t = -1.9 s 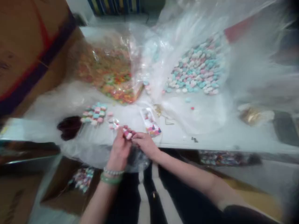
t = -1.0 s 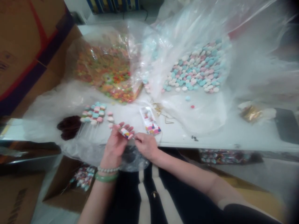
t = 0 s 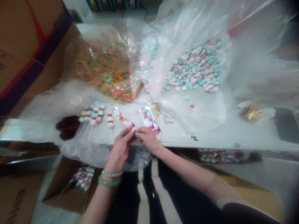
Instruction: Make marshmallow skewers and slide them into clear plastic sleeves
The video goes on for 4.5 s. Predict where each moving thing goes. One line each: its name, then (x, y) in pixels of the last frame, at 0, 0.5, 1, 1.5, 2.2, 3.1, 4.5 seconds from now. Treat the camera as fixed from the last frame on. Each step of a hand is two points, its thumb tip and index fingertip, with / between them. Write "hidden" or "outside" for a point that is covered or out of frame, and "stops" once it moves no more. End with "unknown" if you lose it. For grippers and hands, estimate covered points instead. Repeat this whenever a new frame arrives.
marshmallow skewer: (128, 124) (125, 131) (127, 131) (123, 130) (118, 133) (123, 127) (117, 143)
clear printed plastic sleeve: (125, 122) (123, 130) (124, 128) (120, 127) (116, 132) (121, 125) (115, 141)
left hand: (135, 131)/(132, 130) (121, 123)/(125, 125) (125, 124)/(130, 128) (122, 123)/(125, 127) (107, 122)/(113, 127) (126, 136)/(127, 139) (118, 138)/(127, 134)
right hand: (136, 134)/(136, 136) (136, 137)/(136, 139) (134, 138)/(134, 139) (132, 140)/(132, 142) (130, 141)/(127, 143) (132, 137)/(131, 140) (119, 142)/(121, 147)

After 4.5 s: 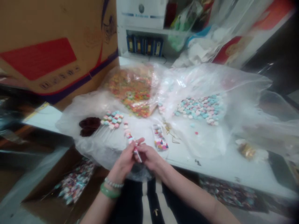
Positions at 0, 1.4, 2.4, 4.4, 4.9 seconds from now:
marshmallow skewer: (134, 146) (150, 138) (151, 136) (120, 166) hidden
clear printed plastic sleeve: (133, 144) (151, 136) (152, 135) (120, 166) hidden
gold twist tie: hidden (166, 137) (145, 146) hidden hidden
left hand: (137, 141)/(142, 141) (150, 146)/(147, 150) (151, 147)/(147, 150) (121, 163)/(124, 168) unknown
right hand: (135, 146)/(135, 151) (165, 140)/(163, 139) (149, 147)/(143, 147) (124, 160)/(127, 161) (142, 144)/(139, 145)

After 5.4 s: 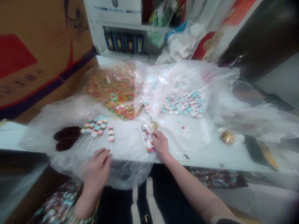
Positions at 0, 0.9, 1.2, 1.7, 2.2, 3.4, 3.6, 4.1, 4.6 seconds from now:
clear printed plastic sleeve: (148, 138) (120, 150) (112, 151) (101, 150) (95, 149) (95, 151) (100, 151) (98, 151) (93, 149)
left hand: (111, 155)/(111, 153) (121, 144)/(121, 146) (112, 141)/(113, 143) (95, 141)/(98, 145) (93, 140)/(94, 145) (92, 145)/(93, 149) (98, 146)/(100, 154) (92, 146)/(96, 148) (90, 143)/(91, 147)
right hand: (153, 135)/(152, 138) (123, 149)/(124, 149) (114, 148)/(118, 151) (105, 149)/(107, 149) (99, 149)/(101, 151) (95, 149)/(100, 151) (100, 150)/(105, 152) (106, 146)/(108, 146) (103, 136)/(105, 141)

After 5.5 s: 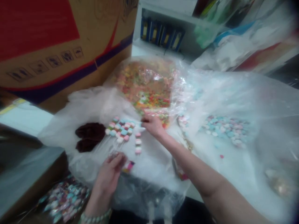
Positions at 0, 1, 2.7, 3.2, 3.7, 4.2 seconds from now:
marshmallow skewer: (138, 142) (165, 141) (160, 163) (184, 156) (182, 160) (180, 155)
clear printed plastic sleeve: (123, 164) (138, 145) (156, 168) (156, 169) (169, 178) (162, 173)
blue marshmallow: (140, 129) (140, 129) hidden hidden (165, 135) (166, 137)
left hand: (123, 154)/(121, 154) (143, 145)/(143, 141) (161, 157)/(157, 153) (150, 153)/(156, 155) (161, 159)/(164, 156) (168, 167)/(165, 166)
right hand: (143, 125)/(140, 124) (173, 159)/(171, 160) (167, 174)/(163, 175) (180, 178)/(180, 175) (181, 190)/(179, 179) (177, 180)/(177, 174)

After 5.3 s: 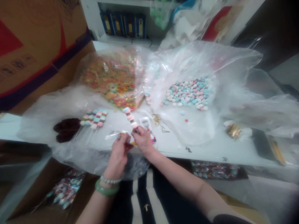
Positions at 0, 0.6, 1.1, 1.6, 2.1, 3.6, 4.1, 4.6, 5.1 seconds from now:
marshmallow skewer: (131, 118) (132, 117) (137, 123) (131, 135) (131, 135) hidden (135, 120) (139, 123) (132, 135)
clear printed plastic sleeve: (121, 138) (124, 134) (114, 133) (110, 132) (109, 133) (130, 133) (133, 133) (121, 132) (116, 129)
blue marshmallow: (127, 110) (128, 109) (132, 116) (123, 130) (124, 131) hidden (130, 113) (133, 117) hidden
left hand: (129, 133)/(127, 136) (129, 131)/(127, 134) (114, 132)/(115, 133) (109, 132)/(110, 131) (109, 131)/(108, 132) (135, 132)/(135, 133) (138, 133)/(137, 135) (121, 131)/(123, 129) (114, 129)/(114, 128)
right hand: (133, 133)/(135, 136) (132, 134)/(134, 135) (142, 135)/(143, 142) (141, 144)/(138, 146) (142, 143)/(139, 147) unknown

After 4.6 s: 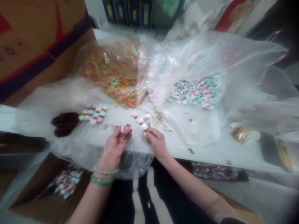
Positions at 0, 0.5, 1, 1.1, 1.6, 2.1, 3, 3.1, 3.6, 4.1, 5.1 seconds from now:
marshmallow skewer: (140, 121) (132, 134) (131, 135) (131, 135) (130, 136) (130, 138) (128, 136) (127, 137) (128, 137) (129, 140) (125, 140)
clear printed plastic sleeve: (121, 129) (115, 126) (117, 128) (117, 129) (119, 127) (122, 129) (116, 129) (117, 129) (118, 129) (120, 133) (113, 133)
left hand: (120, 128)/(122, 127) (113, 126)/(113, 125) (117, 125)/(119, 128) (118, 126)/(120, 128) (122, 127)/(124, 131) (127, 129)/(131, 134) (121, 126)/(124, 130) (121, 127)/(126, 131) (119, 127)/(123, 127) (123, 133)/(128, 133) (113, 130)/(117, 130)
right hand: (148, 134)/(144, 135) (145, 144)/(139, 144) (144, 145)/(140, 146) (143, 146)/(139, 146) (141, 148)/(139, 150) (138, 148)/(137, 149) (140, 146)/(137, 148) (139, 146)/(136, 148) (137, 147)/(137, 147) (139, 152)/(140, 152) (139, 149)/(136, 152)

